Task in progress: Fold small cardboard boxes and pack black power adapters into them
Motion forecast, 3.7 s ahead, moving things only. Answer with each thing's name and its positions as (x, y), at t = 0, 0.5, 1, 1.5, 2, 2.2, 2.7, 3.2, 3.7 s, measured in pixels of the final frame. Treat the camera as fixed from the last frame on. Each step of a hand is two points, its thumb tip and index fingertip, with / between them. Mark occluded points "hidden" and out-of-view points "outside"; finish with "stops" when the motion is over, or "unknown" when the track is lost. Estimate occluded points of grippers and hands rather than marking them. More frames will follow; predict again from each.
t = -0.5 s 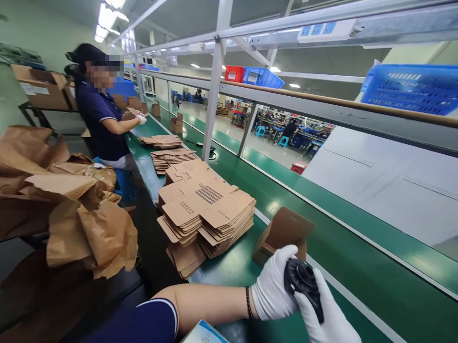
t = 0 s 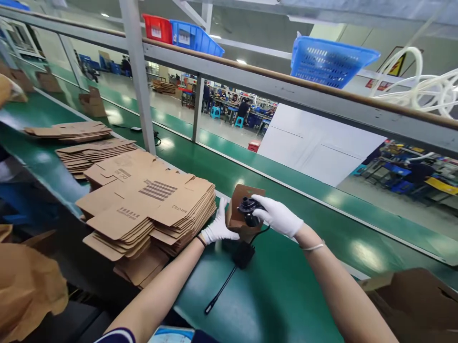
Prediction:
small brown cardboard box: (246, 217) (250, 218) (258, 221) (258, 221) (258, 221) (259, 219) (255, 223) (256, 224) (254, 220)
black power adapter with cable: (249, 210) (244, 224) (247, 232) (251, 234) (259, 241) (255, 225) (251, 229) (254, 232) (249, 227)
right hand: (255, 210)/(251, 197) (245, 230)/(239, 226) (269, 239)/(269, 252) (257, 273)/(258, 273) (261, 246)/(251, 233) (254, 224)/(257, 221) (257, 230)/(254, 228) (253, 233)/(245, 227) (256, 240)/(253, 230)

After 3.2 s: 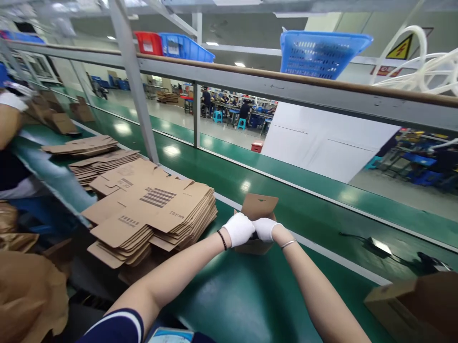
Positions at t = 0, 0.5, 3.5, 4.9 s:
small brown cardboard box: (257, 226) (255, 222) (205, 169) (205, 169)
black power adapter with cable: (255, 234) (249, 229) hidden (203, 161)
small brown cardboard box: hidden hidden (263, 243) (236, 204)
left hand: (253, 234)/(249, 236) (218, 281)/(219, 250) (250, 227)/(255, 223) (206, 187)/(209, 182)
right hand: (254, 236)/(245, 230) (258, 242)/(255, 232) (278, 237)/(275, 220) (278, 218)/(274, 207)

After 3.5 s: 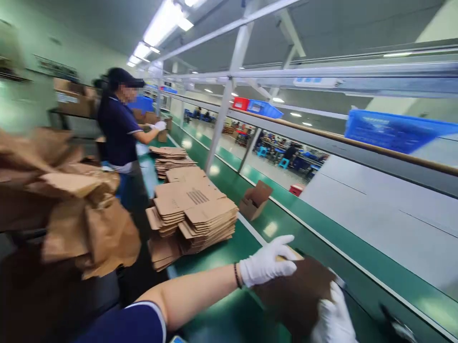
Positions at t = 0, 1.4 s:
small brown cardboard box: (297, 291) (274, 237)
left hand: (293, 260)/(293, 263) (251, 210)/(253, 206)
right hand: (316, 294)/(313, 273) (317, 272)/(312, 258)

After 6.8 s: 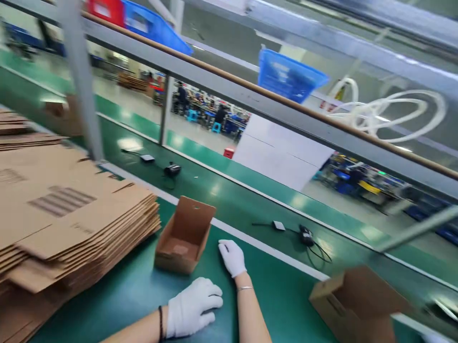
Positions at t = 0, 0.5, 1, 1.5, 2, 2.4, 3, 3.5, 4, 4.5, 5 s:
small brown cardboard box: (183, 238) (183, 238) (183, 238) (183, 238) (183, 238) (183, 238) (183, 238) (189, 240) (195, 247) (200, 248) (200, 250)
black power adapter with cable: (306, 236) (306, 236) (296, 220) (242, 270) outside outside (208, 321) (223, 302) (184, 266) (193, 273) (199, 278)
right hand: (221, 244)/(218, 242) (266, 221)/(269, 219) (288, 221)/(288, 225) (227, 274)/(223, 250) (263, 281)/(261, 274) (217, 306)/(224, 276) (205, 302)/(204, 269) (234, 259)/(235, 224) (196, 260)/(184, 244) unknown

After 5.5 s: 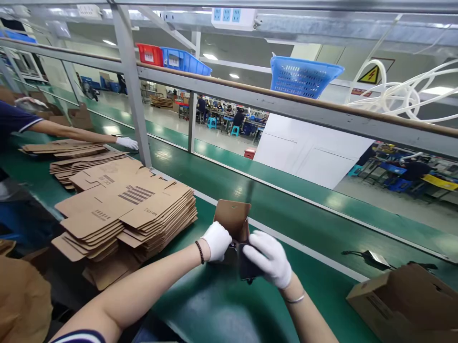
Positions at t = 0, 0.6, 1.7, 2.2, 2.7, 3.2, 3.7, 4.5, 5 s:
small brown cardboard box: (231, 230) (233, 232) (240, 214) (254, 191) (207, 155) stops
black power adapter with cable: (236, 251) (234, 242) (239, 216) (255, 195) (262, 186) (262, 186) (262, 186) (262, 186) hidden
small brown cardboard box: hidden hidden (120, 204) (144, 192) (244, 238) (242, 242) (249, 234) (245, 230) (241, 225)
left hand: (224, 254)/(225, 247) (224, 245)/(223, 246) (187, 198)/(179, 189) (189, 181)/(183, 169) (238, 226)/(231, 209) (228, 208)/(221, 211) (245, 220)/(243, 225) (237, 217)/(238, 223) (236, 230)/(239, 219)
right hand: (256, 249)/(245, 241) (229, 236)/(229, 234) (249, 228)/(246, 224) (248, 202)/(254, 193) (273, 223)/(259, 207) (273, 220)/(255, 207) (268, 232)/(259, 232) (264, 228)/(254, 227) (251, 229)/(250, 221)

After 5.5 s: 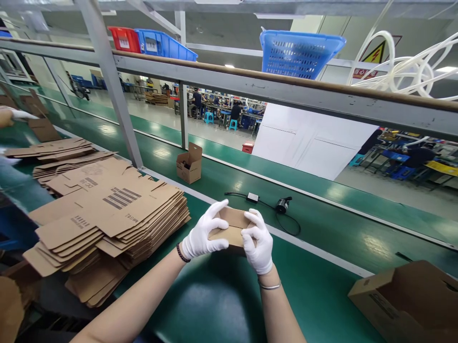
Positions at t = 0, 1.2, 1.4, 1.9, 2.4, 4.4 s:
small brown cardboard box: (231, 229) (211, 206) (210, 205) (236, 221) (213, 214) (210, 221)
black power adapter with cable: hidden outside outside outside outside (353, 223)
left hand: (229, 247)/(229, 228) (188, 202)/(190, 191) (184, 202)/(190, 194) (219, 244)/(227, 236) (218, 234)/(221, 230) (254, 307)/(258, 291)
right hand: (245, 232)/(243, 237) (290, 215)/(299, 212) (300, 213)/(312, 213) (259, 218)/(261, 218) (312, 218)/(317, 219) (345, 250)/(343, 252)

